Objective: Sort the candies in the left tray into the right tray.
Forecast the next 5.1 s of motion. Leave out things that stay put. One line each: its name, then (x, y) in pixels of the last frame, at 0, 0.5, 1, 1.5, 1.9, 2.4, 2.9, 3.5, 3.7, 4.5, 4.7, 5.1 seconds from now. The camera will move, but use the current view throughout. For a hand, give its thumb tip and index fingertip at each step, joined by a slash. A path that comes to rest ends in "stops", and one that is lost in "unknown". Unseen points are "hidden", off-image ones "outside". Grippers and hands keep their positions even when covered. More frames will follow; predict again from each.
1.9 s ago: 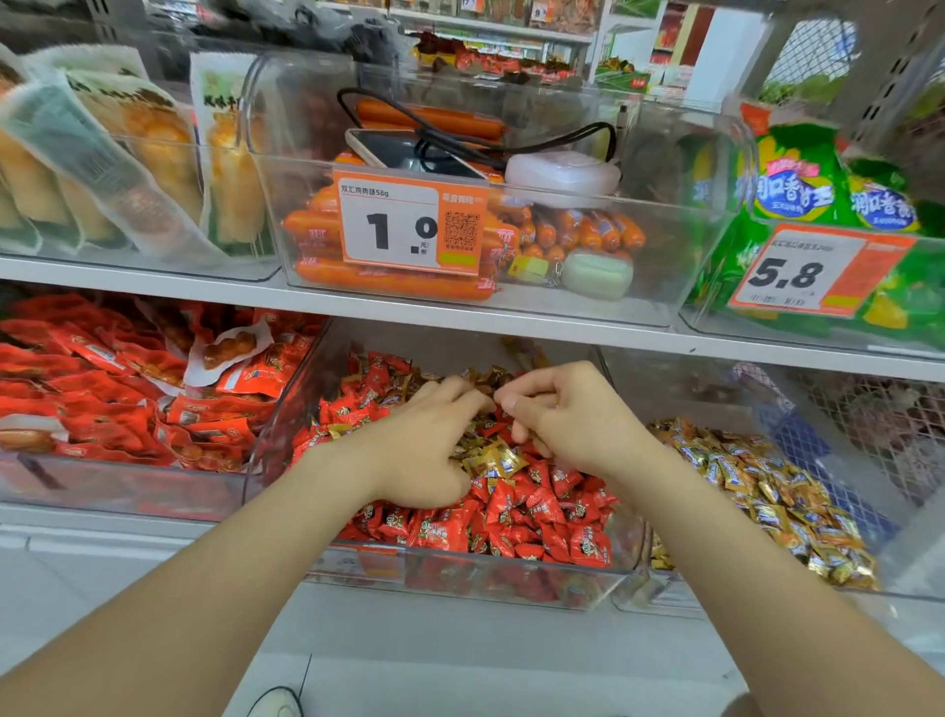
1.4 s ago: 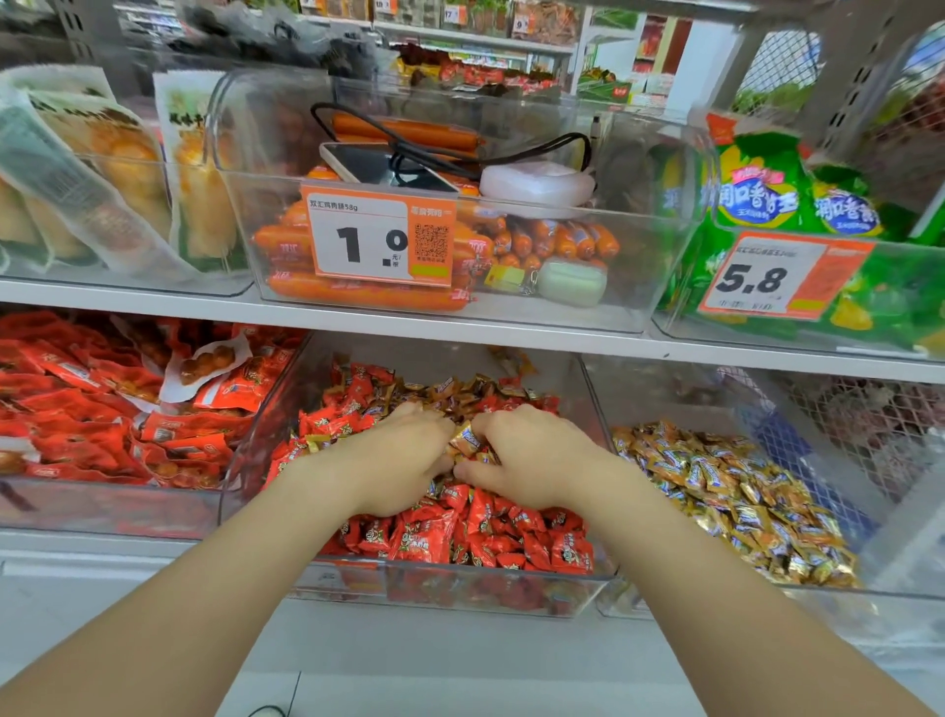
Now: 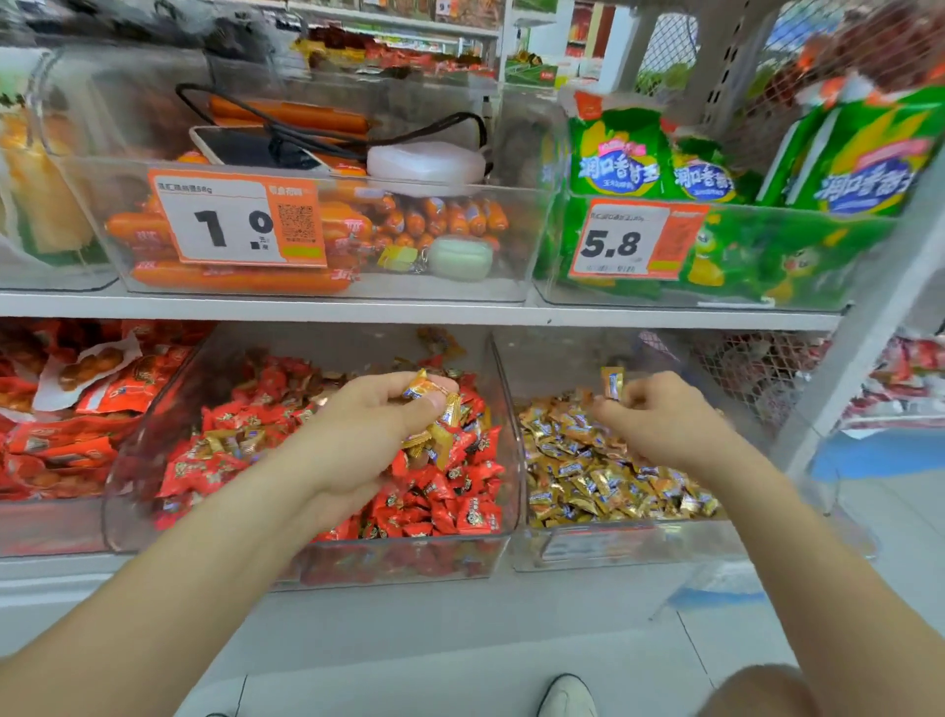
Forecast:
handful of gold-wrapped candies: (430, 411) (617, 391) hidden hidden hidden hidden hidden hidden hidden hidden hidden hidden
handful of gold-wrapped candies: hidden hidden hidden hidden hidden (309, 401) (267, 372) (292, 456) hidden hidden hidden (273, 429)
handful of gold-wrapped candies: hidden hidden hidden hidden hidden hidden hidden hidden (386, 471) (367, 448) (362, 443) (386, 404)
left hand: (439, 399)/(460, 395) (644, 398)/(631, 392) (594, 378)/(589, 404) (279, 443)/(327, 432) (343, 426)/(334, 405) (330, 416)/(319, 405) (271, 380)/(285, 379) (321, 488)/(303, 471) (303, 431)/(279, 463) (235, 402)/(246, 413) (232, 466)/(247, 439) (282, 436)/(272, 438)
right hand: (594, 408)/(623, 430) (687, 398)/(663, 397) (640, 410)/(618, 410) (430, 425)/(399, 420) (391, 412)/(368, 405) (348, 431)/(338, 397) (346, 375)/(349, 393) (384, 456)/(380, 452) (378, 484)/(384, 468) (323, 464)/(346, 460) (323, 473)/(337, 459) (365, 415)/(378, 433)

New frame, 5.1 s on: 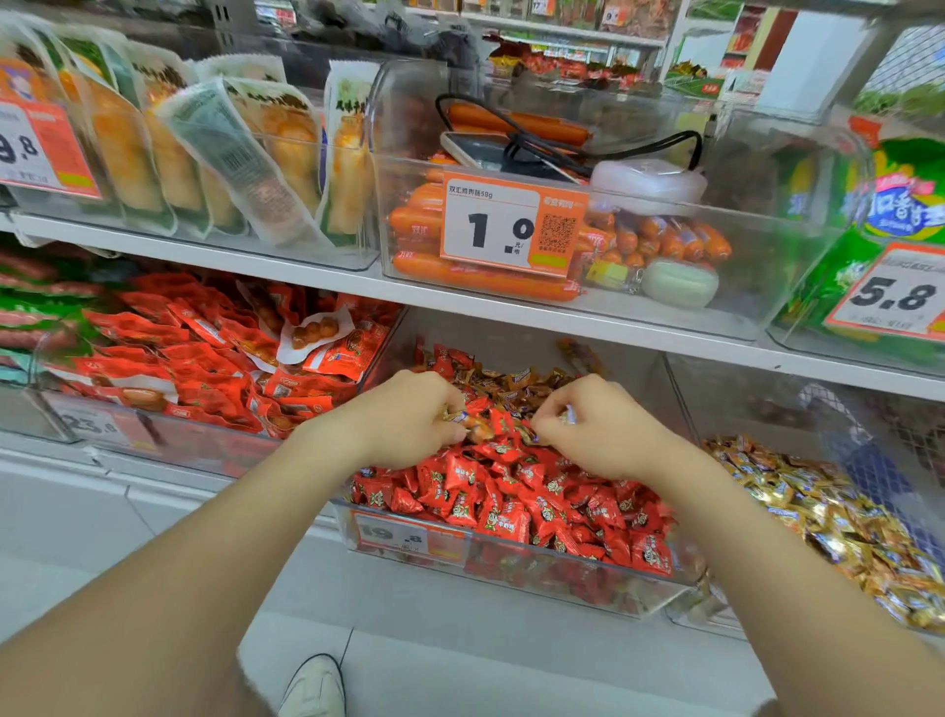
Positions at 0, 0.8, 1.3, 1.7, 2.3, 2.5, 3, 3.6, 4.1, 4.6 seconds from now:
handful of gold-wrapped candies: (458, 418) (445, 374) (452, 413) (455, 422) (462, 391) (461, 384) (610, 422) hidden hidden hidden
handful of gold-wrapped candies: (565, 417) (541, 421) (547, 426) (575, 410) (547, 409) (538, 408) (655, 449) hidden hidden hidden
left hand: (466, 427)/(453, 426) (459, 370)/(418, 398) (448, 421)/(438, 413) (451, 433)/(468, 414) (475, 380)/(468, 368) (472, 374)/(461, 364) (647, 428)/(634, 428) (870, 574)/(824, 521) (728, 476)/(709, 485) (481, 382)/(429, 367)
right hand: (543, 423)/(552, 443) (499, 436)/(513, 435) (502, 446)/(531, 442) (527, 411)/(523, 419) (503, 437)/(515, 431) (524, 417)/(535, 423) (659, 414)/(664, 456) (894, 568)/(863, 533) (765, 476)/(719, 467) (530, 402)/(524, 379)

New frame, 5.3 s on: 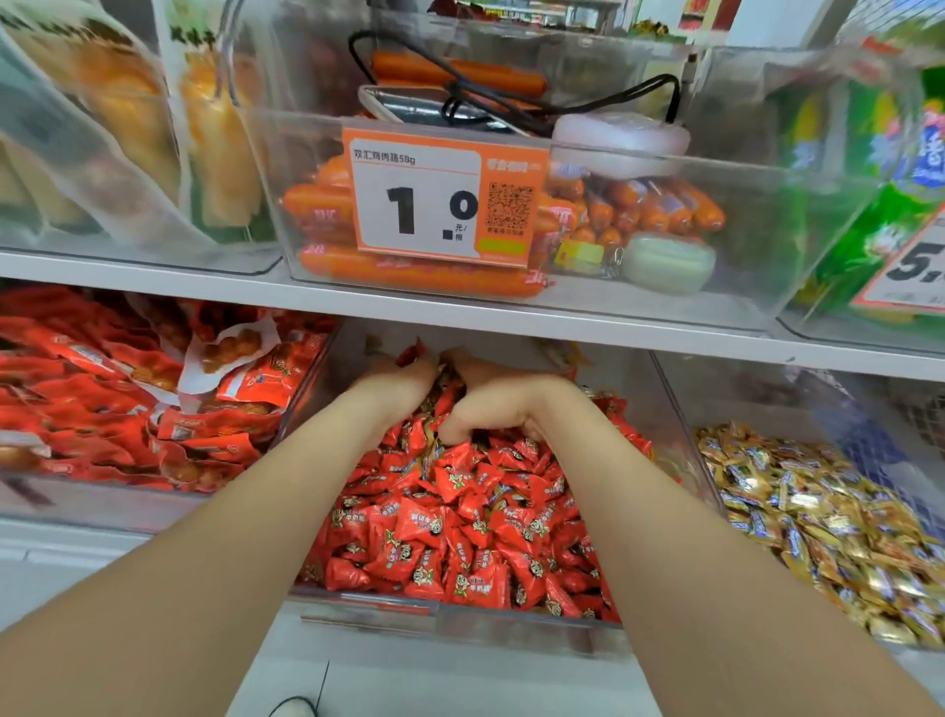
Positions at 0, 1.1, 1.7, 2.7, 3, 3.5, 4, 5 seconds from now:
heap of red and gold candies: (443, 396) (515, 475) (523, 503) hidden hidden hidden hidden hidden
handful of gold-wrapped candies: hidden hidden hidden (635, 462) (609, 433) (578, 454) (549, 474) (602, 444)
left hand: (433, 341)/(415, 369) (498, 491)/(478, 431) (506, 556)/(490, 484) (471, 505)/(488, 486) (487, 524)/(478, 501) (465, 490)/(471, 477) (463, 449)/(470, 466) (480, 424)/(457, 462)
right hand: (459, 442)/(447, 383) (572, 531)/(520, 437) (541, 452)/(523, 432) (600, 423)/(605, 441) (584, 438)/(560, 413) (614, 420)/(561, 424) (534, 490)/(529, 461) (568, 402)/(563, 412)

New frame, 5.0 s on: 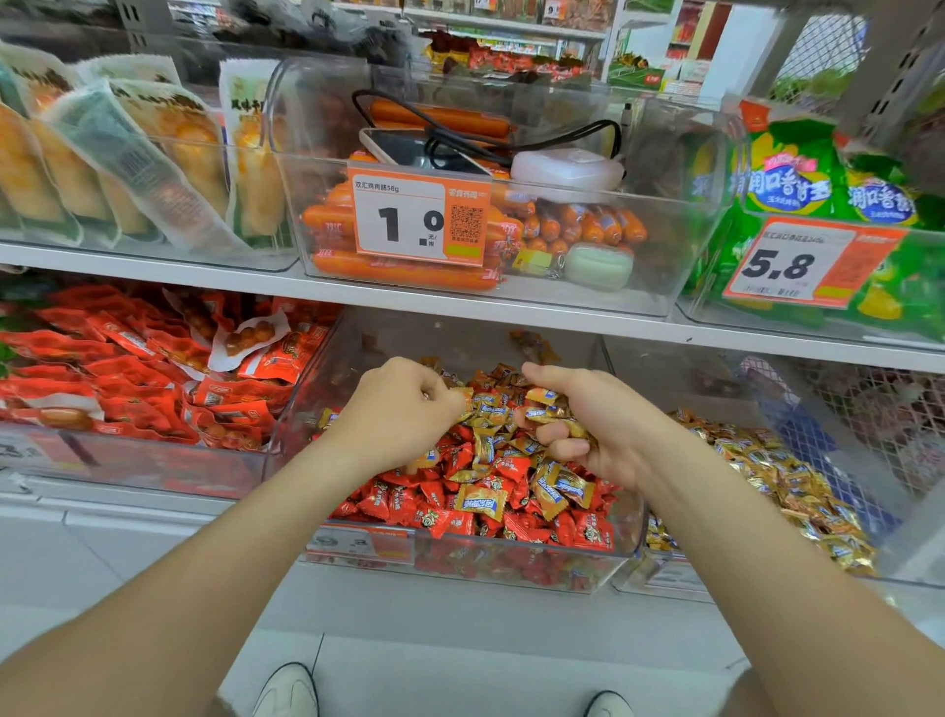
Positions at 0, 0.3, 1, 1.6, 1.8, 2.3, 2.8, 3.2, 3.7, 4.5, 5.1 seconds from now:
handful of gold-wrapped candies: (551, 411) (576, 429) (552, 473) (566, 411) (577, 390) (657, 390) hidden hidden hidden hidden hidden
handful of gold-wrapped candies: (459, 395) (449, 405) (480, 486) (489, 423) (497, 418) (502, 399) hidden hidden hidden hidden hidden
handful of gold-wrapped candies: hidden hidden hidden hidden hidden hidden hidden hidden hidden (489, 430) (456, 375)
handful of gold-wrapped candies: hidden hidden hidden hidden hidden hidden hidden hidden hidden (533, 419) (558, 402)
left hand: (451, 393)/(433, 424) (467, 419)/(484, 434) (503, 533)/(478, 474) (477, 419)/(498, 422) (509, 457)/(506, 426) (548, 386)/(520, 399) (781, 466)/(773, 474) (761, 488)/(743, 492) (469, 394)/(473, 390) (501, 461)/(499, 419) (465, 367)/(456, 361)
right hand: (522, 377)/(521, 388) (538, 405)/(526, 401) (526, 515)/(538, 440) (542, 415)/(602, 432) (551, 397)/(599, 418) (652, 383)/(662, 419) (743, 521)/(729, 477) (779, 443)/(762, 436) (552, 420)/(531, 400) (538, 406)/(518, 399) (548, 388)/(530, 388)

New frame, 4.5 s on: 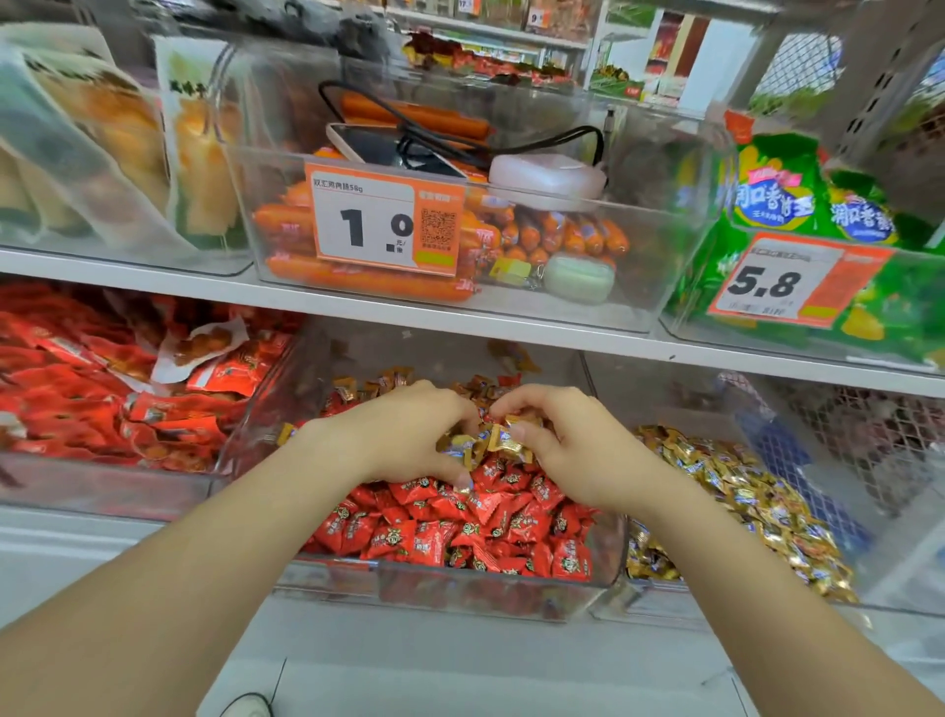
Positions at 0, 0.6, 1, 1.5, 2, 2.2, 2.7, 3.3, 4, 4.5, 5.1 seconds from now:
handful of gold-wrapped candies: (462, 448) (428, 389) (394, 376) (385, 407) (392, 436) (376, 428) (342, 412) (369, 460) (387, 452) (373, 447) (422, 416)
handful of gold-wrapped candies: (509, 438) (535, 420) (499, 427) (478, 428) (460, 428) (470, 403) (458, 409) (470, 424) (444, 434) (444, 439) (561, 426)
left hand: (474, 482)/(474, 436) (438, 381)/(428, 374) (417, 384)/(430, 393) (413, 418)/(370, 426) (411, 469)/(420, 433) (403, 459)/(408, 431) (375, 435)/(351, 419) (392, 502)/(390, 446) (376, 478)/(398, 457) (379, 477)/(396, 455) (434, 404)/(441, 413)
right hand: (515, 423)/(493, 415) (526, 404)/(506, 405) (481, 392)/(482, 386) (460, 439)/(444, 398) (463, 444)/(471, 431) (458, 407)/(470, 420) (441, 397)/(429, 418) (460, 429)/(463, 435) (437, 441)/(434, 428) (428, 450)/(425, 430) (544, 432)/(554, 446)

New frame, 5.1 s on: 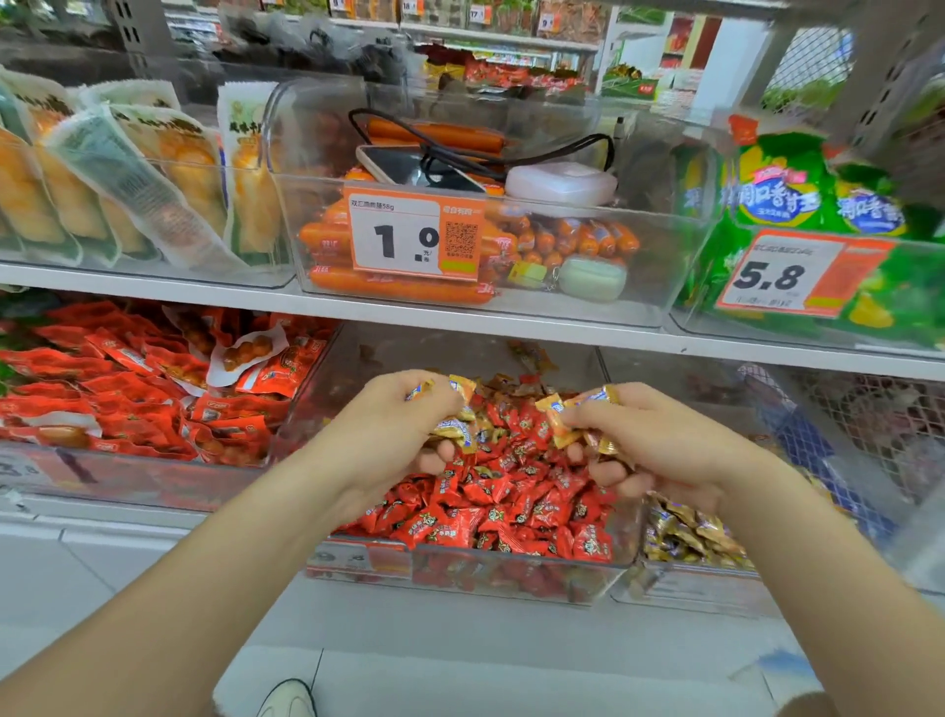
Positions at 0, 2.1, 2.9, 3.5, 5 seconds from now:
heap of red and gold candies: hidden (428, 398) (448, 438) (441, 458) (472, 481)
left hand: (459, 399)/(466, 407) (409, 357)/(396, 374) (453, 448)/(441, 421) (445, 502)/(426, 409) (442, 464)/(447, 459)
right hand: (563, 423)/(572, 436) (465, 431)/(451, 395) (444, 496)/(440, 386) (445, 520)/(439, 396) (517, 383)/(503, 401)

